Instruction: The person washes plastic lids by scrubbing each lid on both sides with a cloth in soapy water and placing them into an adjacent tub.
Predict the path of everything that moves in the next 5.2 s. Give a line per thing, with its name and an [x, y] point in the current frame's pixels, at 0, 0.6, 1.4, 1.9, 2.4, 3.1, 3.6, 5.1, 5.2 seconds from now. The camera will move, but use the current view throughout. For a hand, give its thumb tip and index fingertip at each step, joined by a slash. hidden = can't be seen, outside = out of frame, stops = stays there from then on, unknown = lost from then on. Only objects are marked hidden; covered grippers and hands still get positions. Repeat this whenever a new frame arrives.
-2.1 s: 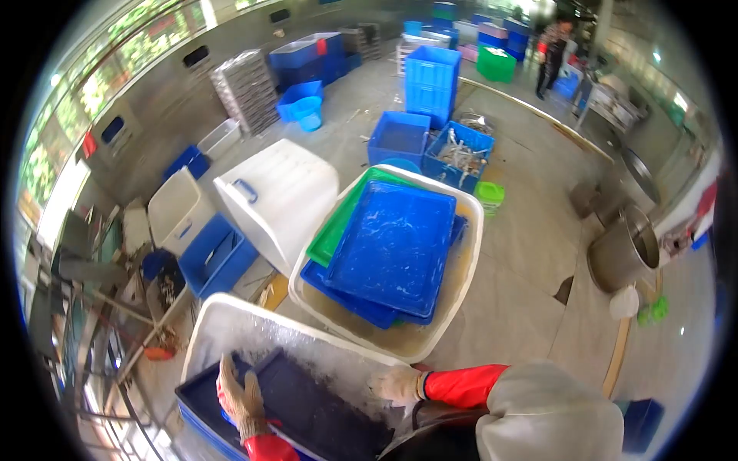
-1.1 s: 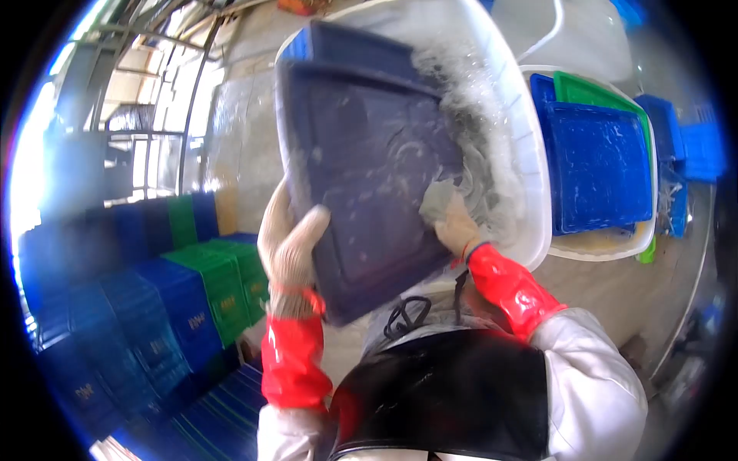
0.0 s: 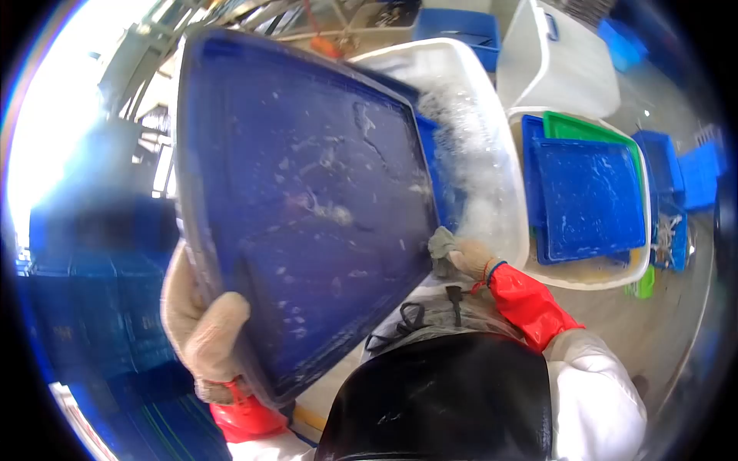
gray-purple plastic lid: [317, 207] [363, 177] [393, 167] [329, 202] [586, 215] [586, 173] stops
bright blue plastic lid: [431, 156] hidden hidden hidden hidden [403, 182] [405, 186] [284, 229] [282, 229]
gray washcloth: [442, 244] [468, 213] [391, 210] [446, 177] [450, 206] [456, 250] [462, 251] [382, 142] [420, 175]
left hand: [228, 301]/[199, 222] [266, 129]/[269, 111] [331, 170]/[334, 167] [259, 240]/[256, 211] [507, 267]/[577, 214] [374, 120]/[384, 91] [367, 95]/[368, 75] [235, 301]/[226, 269] [239, 302]/[219, 267]
right hand: [450, 252]/[438, 245] [470, 231]/[465, 198] [362, 239]/[371, 201] [433, 196]/[436, 190] [453, 266]/[464, 247] [446, 268]/[457, 253] [454, 268]/[463, 254] [373, 160]/[365, 143] [415, 194]/[405, 176]

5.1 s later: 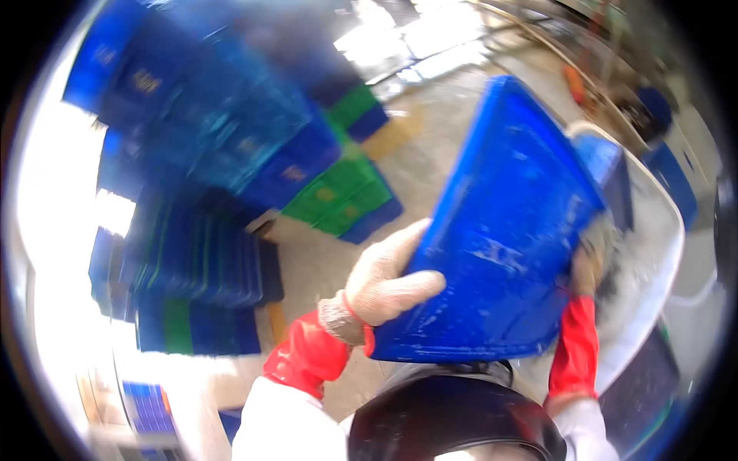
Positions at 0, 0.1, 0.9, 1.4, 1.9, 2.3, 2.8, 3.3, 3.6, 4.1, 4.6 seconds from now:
bright blue plastic lid: [507, 242] [511, 240] [573, 271] [578, 271] [545, 276] [548, 233] [637, 401] [637, 387] stops
navy plastic lid: [622, 199] [622, 199] [622, 199] [622, 199] [622, 199] [622, 199] [622, 199] [585, 248] [567, 228] [594, 251] [561, 273]
gray washcloth: [596, 240] [583, 284] [587, 320] [588, 338] [592, 208] [573, 335] [560, 361] [567, 368] [566, 371] [572, 354] [571, 309]
left hand: [440, 284]/[443, 230] [444, 289]/[441, 224] [600, 209]/[607, 190] [571, 273]/[556, 254] [524, 276]/[525, 253] [512, 302]/[512, 235] [641, 384]/[654, 395] [635, 198]/[648, 183] [601, 143]/[613, 149] [583, 246]/[596, 189] [545, 267]/[550, 229]
right hand: [578, 244]/[586, 225] [566, 291]/[574, 272] [579, 336]/[579, 321] [572, 336]/[576, 329] [570, 215]/[593, 195] [558, 343]/[560, 339] [548, 371]/[564, 363] [546, 377]/[563, 374] [543, 379]/[562, 376] [563, 356]/[579, 344] [558, 308]/[568, 297]

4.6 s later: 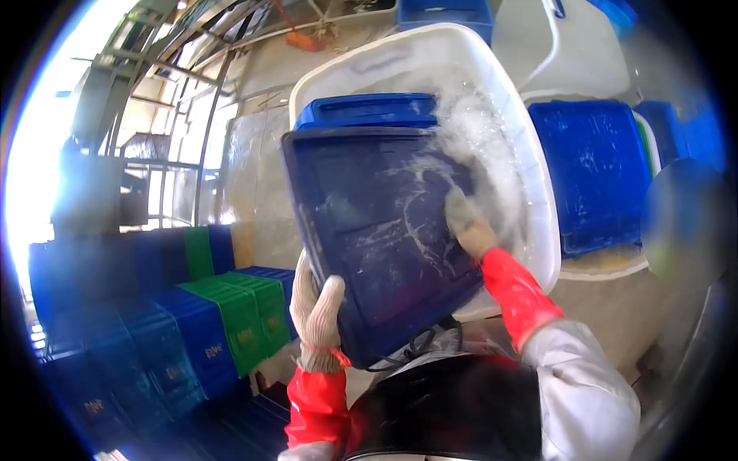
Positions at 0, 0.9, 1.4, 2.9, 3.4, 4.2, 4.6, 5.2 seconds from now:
navy plastic lid: [386, 236] [291, 341] [293, 307] [310, 276] [641, 245] [594, 159] stops
bright blue plastic lid: [369, 111] [369, 111] [369, 111] [369, 111] [369, 111] [393, 192] [397, 197] [395, 221]
gray washcloth: [459, 210] [463, 247] hidden [444, 179] [472, 210] [515, 262] [515, 263] [389, 212]
left hand: [343, 278]/[322, 240] [295, 417]/[253, 372] [175, 316]/[147, 311] [245, 345]/[238, 321] [568, 407]/[662, 337] [340, 120]/[343, 94] [333, 118]/[333, 102] [343, 266]/[348, 250]
right hand: [447, 224]/[446, 205] [456, 244]/[446, 229] [441, 268]/[429, 241] [432, 203]/[437, 181] [504, 275]/[509, 250] [498, 285]/[510, 268] [503, 285]/[512, 272] [377, 236]/[373, 198]

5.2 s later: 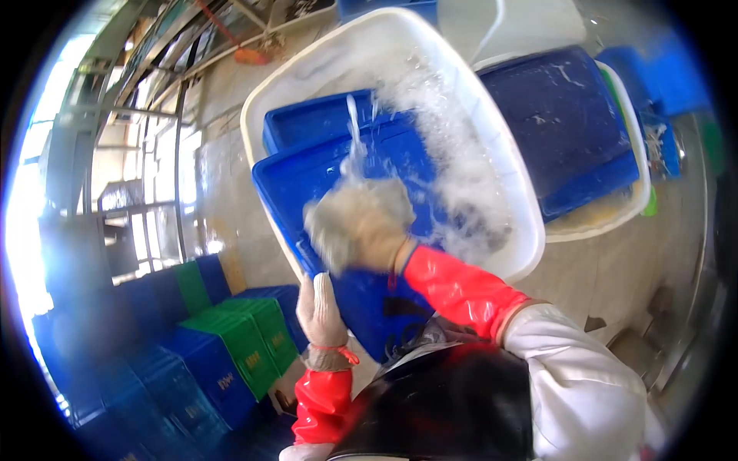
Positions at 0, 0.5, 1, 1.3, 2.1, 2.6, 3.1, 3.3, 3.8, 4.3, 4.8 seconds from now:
bright blue plastic lid: [357, 225] [344, 197] [288, 303] [252, 305] [344, 218] [350, 187] [289, 288] [257, 247] [576, 150] [565, 128] [565, 128]
bright blue plastic lid: [317, 120] [317, 120] [317, 120] [317, 120] [317, 120] [317, 120] [317, 120] [317, 120] [317, 120] [354, 185] [355, 170]
gray washcloth: [352, 217] [361, 243] [400, 181] [462, 231] [352, 252] [351, 256] [436, 187] [465, 242] [490, 234] stops
left hand: [317, 280]/[319, 263] [299, 220]/[296, 207] [268, 376]/[250, 344] [266, 419]/[197, 366] [293, 297]/[310, 282] [288, 240]/[305, 231] [242, 363]/[234, 338] [244, 415]/[209, 351] [572, 163]/[566, 151] [305, 115]/[299, 94] [299, 97]/[285, 65]
right hand: [345, 242]/[333, 206] [348, 272]/[333, 237] [393, 202]/[387, 174] [481, 229]/[474, 227] [348, 267]/[344, 239] [337, 299]/[321, 260] [436, 221]/[435, 206] [473, 246]/[464, 222] [486, 255]/[486, 231] [488, 262]/[492, 240] [497, 254]/[496, 234]

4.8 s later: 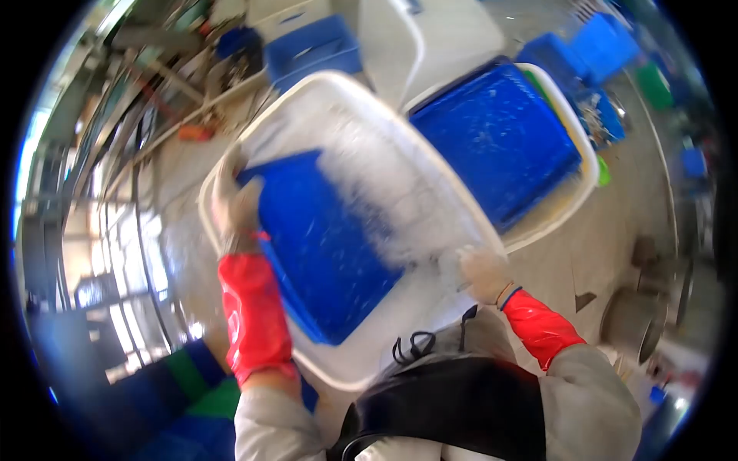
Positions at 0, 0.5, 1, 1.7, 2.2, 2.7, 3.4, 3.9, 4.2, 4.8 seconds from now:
bright blue plastic lid: [317, 244] [315, 270] [310, 290] [277, 405] [297, 325] [312, 319] [290, 356] [281, 297] [548, 166] [490, 132]
bright blue plastic lid: hidden [267, 200] [267, 200] [267, 200] [267, 200] [267, 200] [267, 200] [267, 200] [267, 200] [316, 260]
gray washcloth: [457, 267] [319, 278] [332, 303] [430, 288] [460, 282] [371, 244] [269, 250] [434, 274] [440, 270] [448, 263]
left hand: [251, 186]/[233, 156] [315, 325]/[300, 308] [304, 335]/[289, 319] outside/[256, 441] [211, 367]/[199, 344] [287, 375]/[288, 364] [278, 414]/[268, 396] outside/[296, 450] [526, 243]/[550, 199] [257, 208]/[243, 187]
right hand: [465, 280]/[459, 262] [312, 292]/[306, 279] [322, 335]/[295, 311] [432, 283]/[420, 275] [465, 290]/[440, 278] [369, 270]/[368, 249] [276, 274]/[263, 251] [437, 282]/[427, 259] [456, 294]/[450, 268] [454, 293]/[455, 272]

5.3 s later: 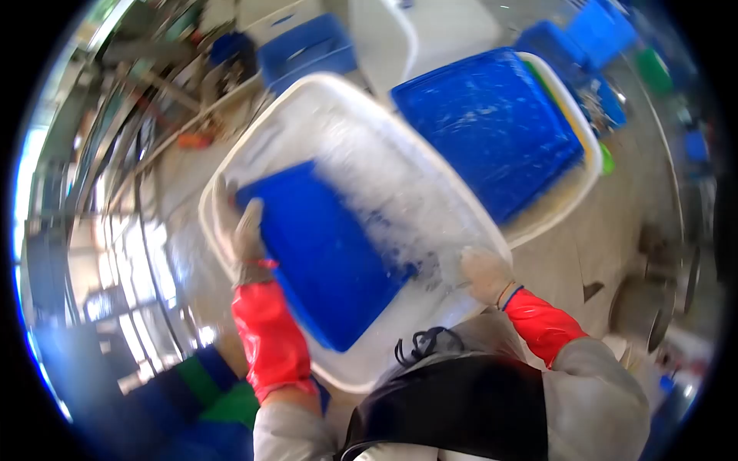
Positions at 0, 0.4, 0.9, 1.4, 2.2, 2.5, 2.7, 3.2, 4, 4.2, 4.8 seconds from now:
bright blue plastic lid: [323, 254] [317, 262] [322, 295] [318, 306] [325, 302] [325, 305] [326, 303] [324, 301] [317, 292] [321, 299] [313, 288]
gray washcloth: [454, 265] [337, 298] [368, 312] [280, 251] [291, 289] [279, 292] [273, 288] [268, 277] [297, 302] [268, 277] [307, 286]
left hand: [252, 209]/[223, 187] [313, 318]/[302, 307] [302, 338]/[301, 326] [327, 348]/[319, 338] [335, 347]/[332, 337] [333, 346]/[330, 335] [332, 345]/[330, 334] [335, 344]/[332, 334] [332, 343]/[330, 332] stops
right hand: [465, 284]/[462, 270] [341, 326]/[321, 300] [368, 352]/[353, 323] [285, 273]/[276, 250] [290, 301]/[268, 279] [272, 291]/[251, 271] [271, 289]/[248, 270] [262, 279]/[243, 259] [297, 311]/[270, 291] [261, 278]/[240, 261] [319, 314]/[304, 290]

